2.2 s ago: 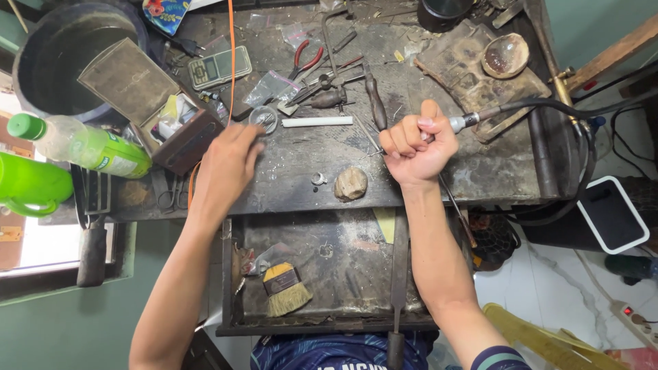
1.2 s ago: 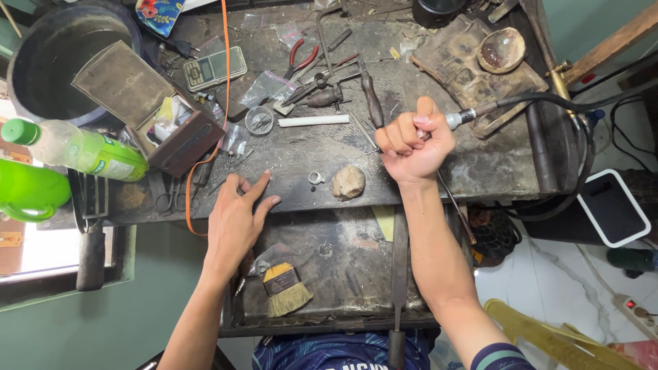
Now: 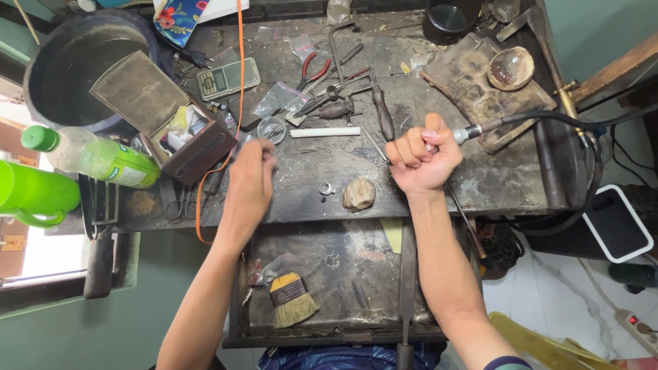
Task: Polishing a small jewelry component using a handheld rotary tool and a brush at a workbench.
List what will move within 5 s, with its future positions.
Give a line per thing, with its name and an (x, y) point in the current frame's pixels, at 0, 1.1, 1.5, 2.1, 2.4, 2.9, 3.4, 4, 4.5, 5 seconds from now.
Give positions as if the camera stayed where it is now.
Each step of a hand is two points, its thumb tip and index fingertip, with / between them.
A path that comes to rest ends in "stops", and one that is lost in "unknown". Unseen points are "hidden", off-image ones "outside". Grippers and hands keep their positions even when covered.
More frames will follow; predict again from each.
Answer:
left hand: (272, 158)/(272, 150) (270, 139)/(285, 131) (269, 173)/(290, 172) (290, 188)/(291, 178) (283, 158)/(281, 162) (276, 139)/(290, 133) (277, 167)/(292, 165) (277, 180)/(291, 180) (298, 189)/(289, 184) (277, 134)/(272, 131)

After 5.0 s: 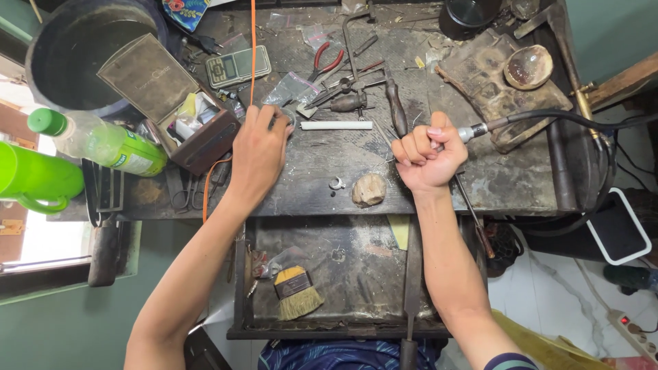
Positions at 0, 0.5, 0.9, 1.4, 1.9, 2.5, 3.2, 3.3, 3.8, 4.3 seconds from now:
left hand: (289, 126)/(284, 123) (283, 176)/(299, 175) (263, 171)/(286, 169) (277, 193)/(293, 181) (289, 187)/(294, 181) (285, 123)/(276, 126) (283, 159)/(297, 165) (282, 170)/(298, 173) (271, 187)/(295, 182) (260, 182)/(282, 175)

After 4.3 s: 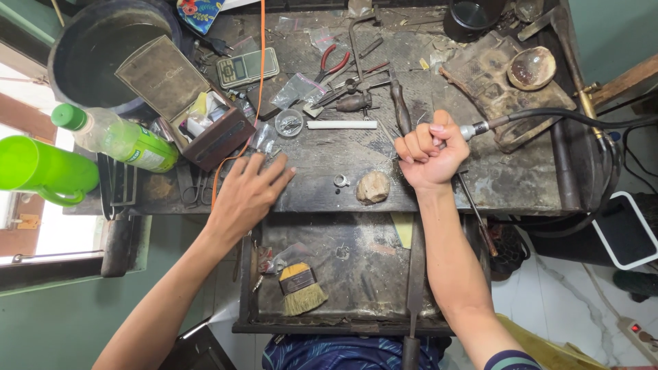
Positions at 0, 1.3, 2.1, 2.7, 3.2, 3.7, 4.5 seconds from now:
left hand: (268, 178)/(289, 171) (295, 136)/(288, 139) (293, 125)/(290, 123) (274, 198)/(286, 181) (298, 187)/(294, 185) (284, 127)/(282, 129) (297, 206)/(297, 194)

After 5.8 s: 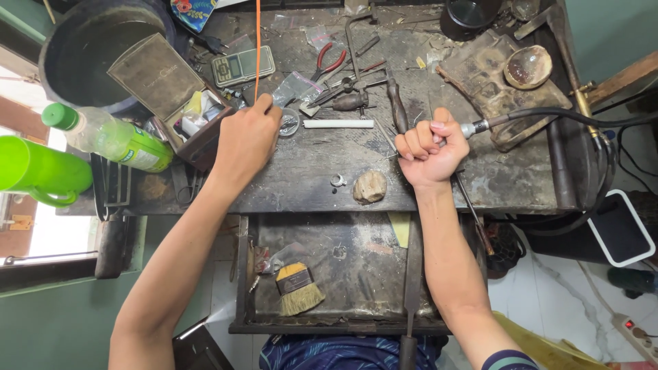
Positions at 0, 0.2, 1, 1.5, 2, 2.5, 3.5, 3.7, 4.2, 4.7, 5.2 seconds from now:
flex-shaft rotary tool handpiece: (468, 129) (467, 130) (463, 133) (465, 139) (452, 146) (441, 150) (436, 149) (437, 148) (446, 148) (442, 152) (441, 153)
small silver ring: (338, 181) (338, 181) (360, 167) (373, 166) (371, 168) stops
left hand: (275, 122)/(271, 123) (331, 177)/(330, 162) (358, 173)/(356, 147) (370, 169)/(371, 162) (370, 166)/(370, 165) (371, 168)/(369, 166) (370, 167)/(370, 163) (370, 167)/(369, 164) (370, 167)/(370, 164) (366, 169)/(366, 167) (367, 171)/(366, 168)
right hand: (436, 125)/(443, 140) (436, 126)/(442, 140) (432, 130)/(439, 143) (434, 129)/(438, 147) (411, 135)/(423, 154) (402, 139)/(415, 161) (396, 142)/(413, 162) (397, 140)/(412, 160) (406, 138)/(419, 159) (402, 143)/(416, 164) (402, 143)/(415, 164)

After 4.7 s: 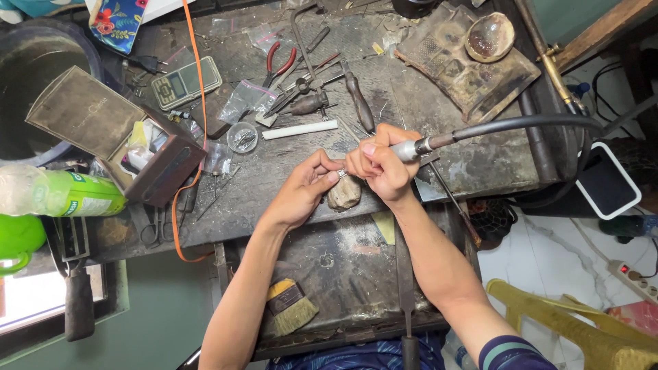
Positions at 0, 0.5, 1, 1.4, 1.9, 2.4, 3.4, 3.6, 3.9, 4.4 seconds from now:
flex-shaft rotary tool handpiece: (406, 150) (405, 152) (401, 152) (402, 145) (402, 143) (402, 143) (420, 147) (413, 146) (414, 146) (422, 143)
right hand: (363, 146)/(381, 166) (362, 146)/(381, 167) (357, 148)/(378, 167) (359, 143)/(379, 161) (358, 142)/(377, 159) (357, 142)/(377, 159) (375, 141)/(392, 160) (368, 142)/(387, 161) (369, 142)/(388, 161) (378, 138)/(395, 155)

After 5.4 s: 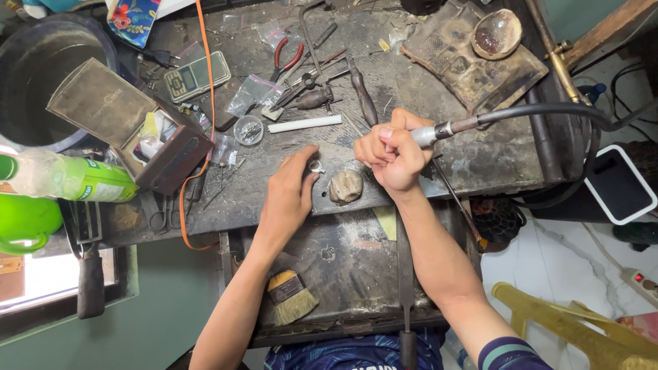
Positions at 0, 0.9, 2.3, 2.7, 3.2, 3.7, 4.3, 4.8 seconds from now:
flex-shaft rotary tool handpiece: (424, 136) (424, 135) (434, 125) (437, 126) (426, 124) (416, 129) (409, 135) (401, 134)
small silver ring: (316, 165) (315, 169) (315, 169) (315, 169) (335, 162) (343, 163) stops
white wax stick: (304, 123) (304, 123) (331, 139) (276, 140) stops
left hand: (315, 173)/(318, 147) (306, 187)/(315, 171) (332, 146)/(332, 139) (287, 146)/(297, 133) (333, 168)/(332, 144) (337, 166)/(341, 157) (342, 164)/(343, 161) (341, 165)/(341, 162)
right hand: (381, 131)/(396, 147) (383, 128)/(397, 145) (406, 98)/(406, 124) (407, 99)/(407, 125) (390, 110)/(398, 131) (375, 120)/(387, 139) (367, 126)/(383, 148) (358, 129)/(376, 149)

